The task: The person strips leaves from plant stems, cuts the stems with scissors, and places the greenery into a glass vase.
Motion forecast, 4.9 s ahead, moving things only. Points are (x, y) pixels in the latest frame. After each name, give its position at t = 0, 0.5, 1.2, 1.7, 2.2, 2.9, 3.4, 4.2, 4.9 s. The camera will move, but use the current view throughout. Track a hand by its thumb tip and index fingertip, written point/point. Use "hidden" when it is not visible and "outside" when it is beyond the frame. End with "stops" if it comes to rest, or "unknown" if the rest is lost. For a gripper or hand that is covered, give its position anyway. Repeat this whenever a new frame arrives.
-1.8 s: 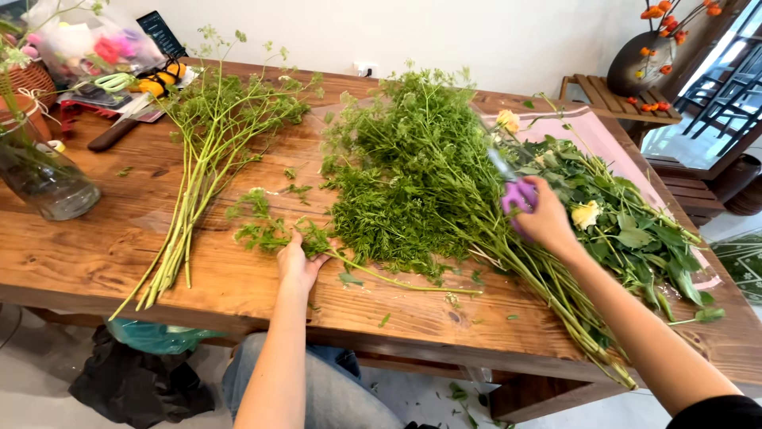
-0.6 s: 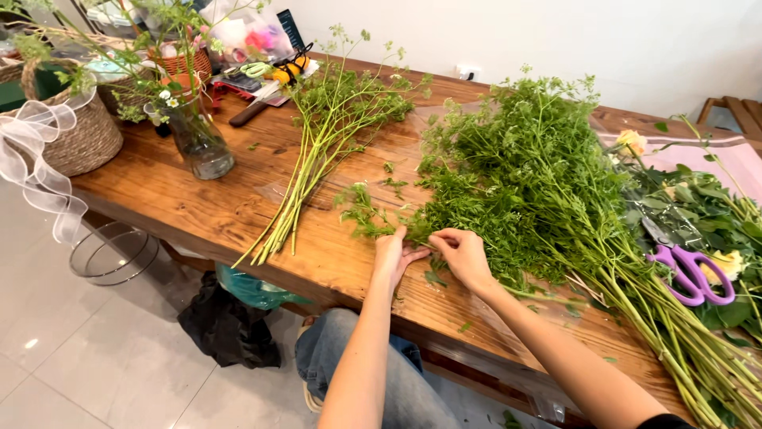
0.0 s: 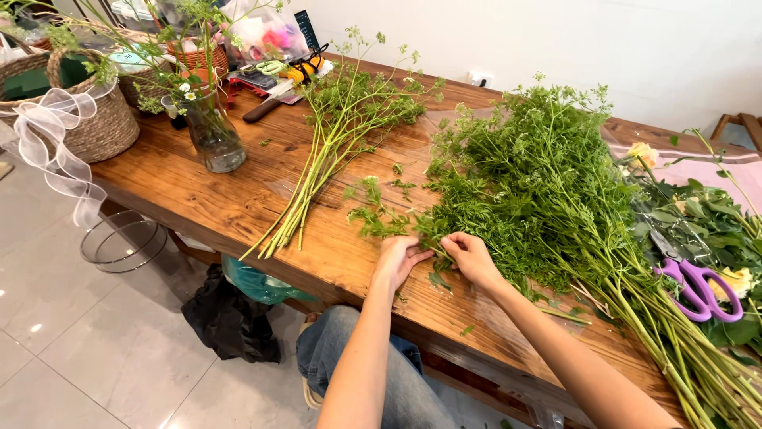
single leafy stem with white flowers: (435, 249) (433, 251) (429, 248) (433, 256) (429, 253) (431, 259) (431, 258) (454, 236) (486, 233)
left hand: (421, 234)/(419, 234) (414, 234)/(410, 228) (421, 234)/(417, 232) (419, 226)/(422, 232) (423, 235)/(424, 235) (427, 240)/(430, 242) (426, 239)/(430, 240) (440, 227)/(448, 234) (454, 188)/(450, 193)
right hand: (443, 240)/(440, 243) (455, 259)/(454, 268) (419, 250)/(420, 241) (476, 240)/(479, 231) (416, 229)/(413, 226) (451, 212)/(450, 205) (426, 236)/(419, 234) (445, 217)/(443, 211) (464, 203)/(459, 201)

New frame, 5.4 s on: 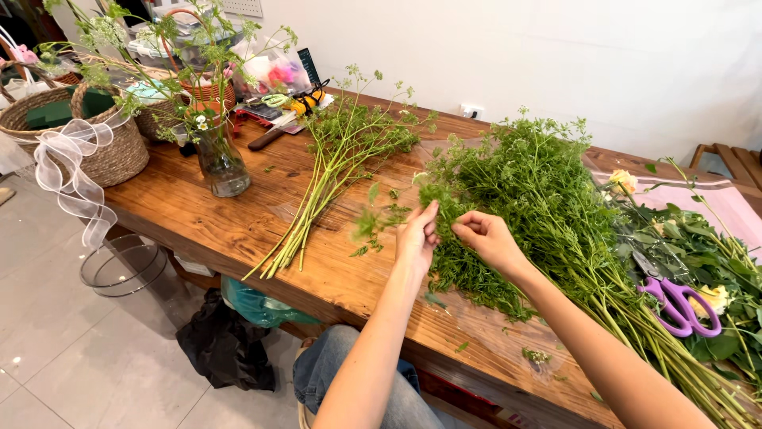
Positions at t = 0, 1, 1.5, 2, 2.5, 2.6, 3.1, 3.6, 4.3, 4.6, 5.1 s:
single leafy stem with white flowers: (472, 250) (464, 260) (471, 259) (465, 262) (470, 262) (480, 256) (467, 265) (439, 266) (448, 264) (443, 262) (450, 260)
left hand: (437, 202)/(437, 207) (443, 218)/(438, 214) (443, 222)/(437, 207) (453, 204)/(455, 212) (465, 215)/(466, 225) (463, 230)/(461, 237) (452, 186)/(451, 192) (446, 188)/(444, 189) (453, 194)/(444, 200) (432, 188)/(428, 194) (448, 180)/(452, 193)
right hand: (454, 229)/(450, 226) (462, 235)/(456, 235) (456, 235)/(447, 227) (464, 229)/(460, 223) (474, 222)/(471, 220) (489, 213)/(483, 211) (451, 239)/(447, 234) (447, 214)/(443, 217) (452, 214)/(450, 217) (460, 224)/(458, 232) (446, 213)/(443, 211)

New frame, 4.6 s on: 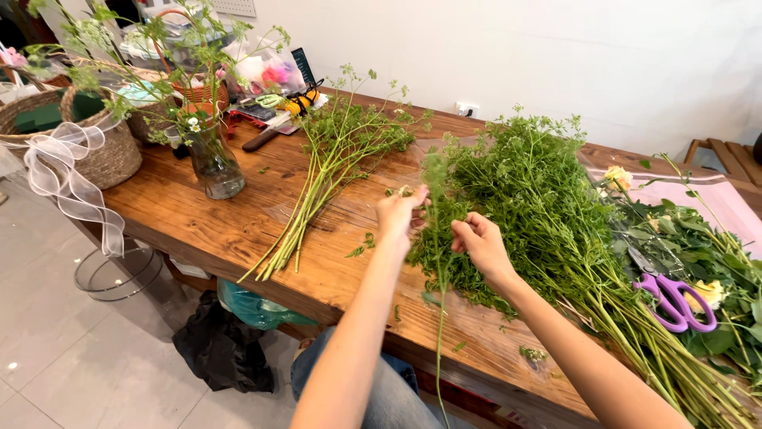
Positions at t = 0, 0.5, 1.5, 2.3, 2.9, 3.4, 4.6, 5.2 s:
left hand: (427, 187)/(423, 194) (443, 179)/(447, 192) (424, 175)/(421, 187) (459, 228)/(457, 227) (446, 219)/(446, 222) (417, 203)/(421, 206) (460, 202)/(460, 208) (456, 187)/(458, 190)
right hand: (455, 223)/(453, 232) (441, 212)/(438, 211) (453, 226)/(449, 226) (445, 216)/(440, 222) (446, 220)/(451, 228) (462, 231)/(472, 236) (455, 195)/(453, 194) (454, 208)/(450, 205)

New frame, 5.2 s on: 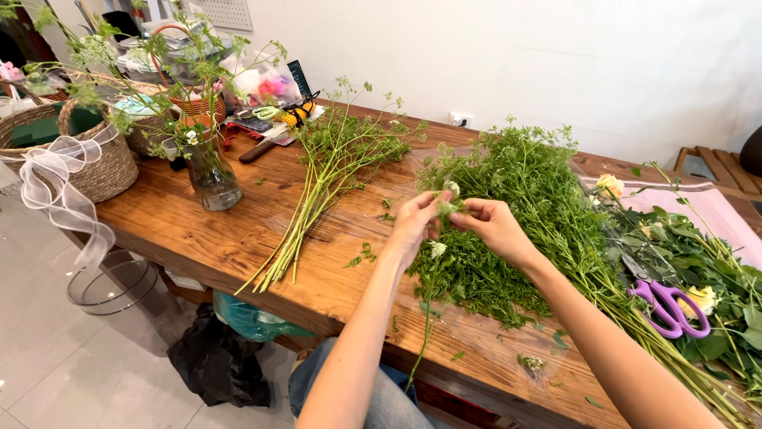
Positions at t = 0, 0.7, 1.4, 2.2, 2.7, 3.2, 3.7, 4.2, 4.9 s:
single leafy stem with white flowers: (430, 274) (424, 275) (426, 274) (434, 272) (440, 274) stops
left hand: (449, 196)/(451, 199) (438, 203)/(438, 201) (443, 191)/(442, 194) (446, 207)/(446, 206) (439, 197)/(440, 209) (448, 205)/(451, 205) (423, 191)/(425, 190) (447, 197)/(442, 191) (437, 170)/(448, 182)
right hand: (447, 216)/(443, 214) (448, 226)/(445, 228) (440, 214)/(434, 211) (441, 221)/(435, 225) (444, 220)/(440, 228) (449, 220)/(444, 229) (451, 227)/(447, 233) (447, 227)/(442, 234) (445, 219)/(445, 228)

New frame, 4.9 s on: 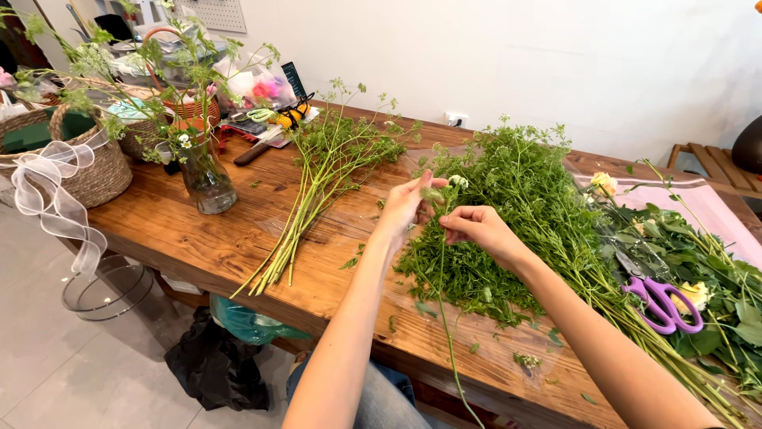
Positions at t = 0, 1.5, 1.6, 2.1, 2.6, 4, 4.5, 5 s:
single leafy stem with white flowers: (442, 272) (445, 272) (445, 272) (459, 254) (425, 217) (298, 182) (307, 152) (267, 17)
left hand: (432, 171)/(444, 182) (447, 194)/(440, 190) (445, 186)/(439, 189) (433, 277)/(449, 251) (430, 235)/(437, 243) (300, 216)/(296, 213) (309, 190)/(307, 189) (264, 88)/(266, 106)
right hand: (442, 220)/(442, 228) (443, 218)/(446, 227) (444, 218)/(446, 227) (485, 178)/(477, 183) (506, 186)/(502, 189) (414, 256)/(410, 254) (403, 252)/(404, 241) (398, 254)/(400, 244)

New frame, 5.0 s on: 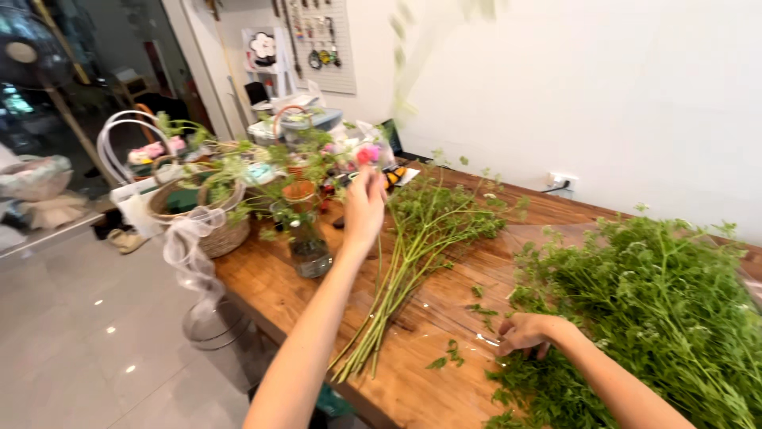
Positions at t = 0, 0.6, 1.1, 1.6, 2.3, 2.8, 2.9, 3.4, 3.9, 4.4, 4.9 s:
single leafy stem with white flowers: (393, 113) outside (50, 153) (162, 152) (182, 148) (261, 180) (273, 183) (306, 186) hidden hidden hidden
left hand: (380, 175)/(380, 192) (106, 226)/(126, 225) (146, 166)/(157, 160) (244, 182)/(233, 172) (244, 174)/(244, 175) (287, 221)/(288, 213) (285, 223)/(287, 211) (281, 207)/(285, 206) (292, 223)/(294, 223) (456, 258)/(457, 256) (503, 337)/(501, 333)
right hand: (497, 353)/(499, 337) (412, 337)/(417, 318) (414, 310)/(410, 295) (431, 306)/(429, 293) (435, 308)/(433, 297) (444, 307)/(442, 298) (443, 306)/(440, 296) (454, 301)/(448, 292) (504, 282)/(500, 273) (710, 373)/(710, 366) outside

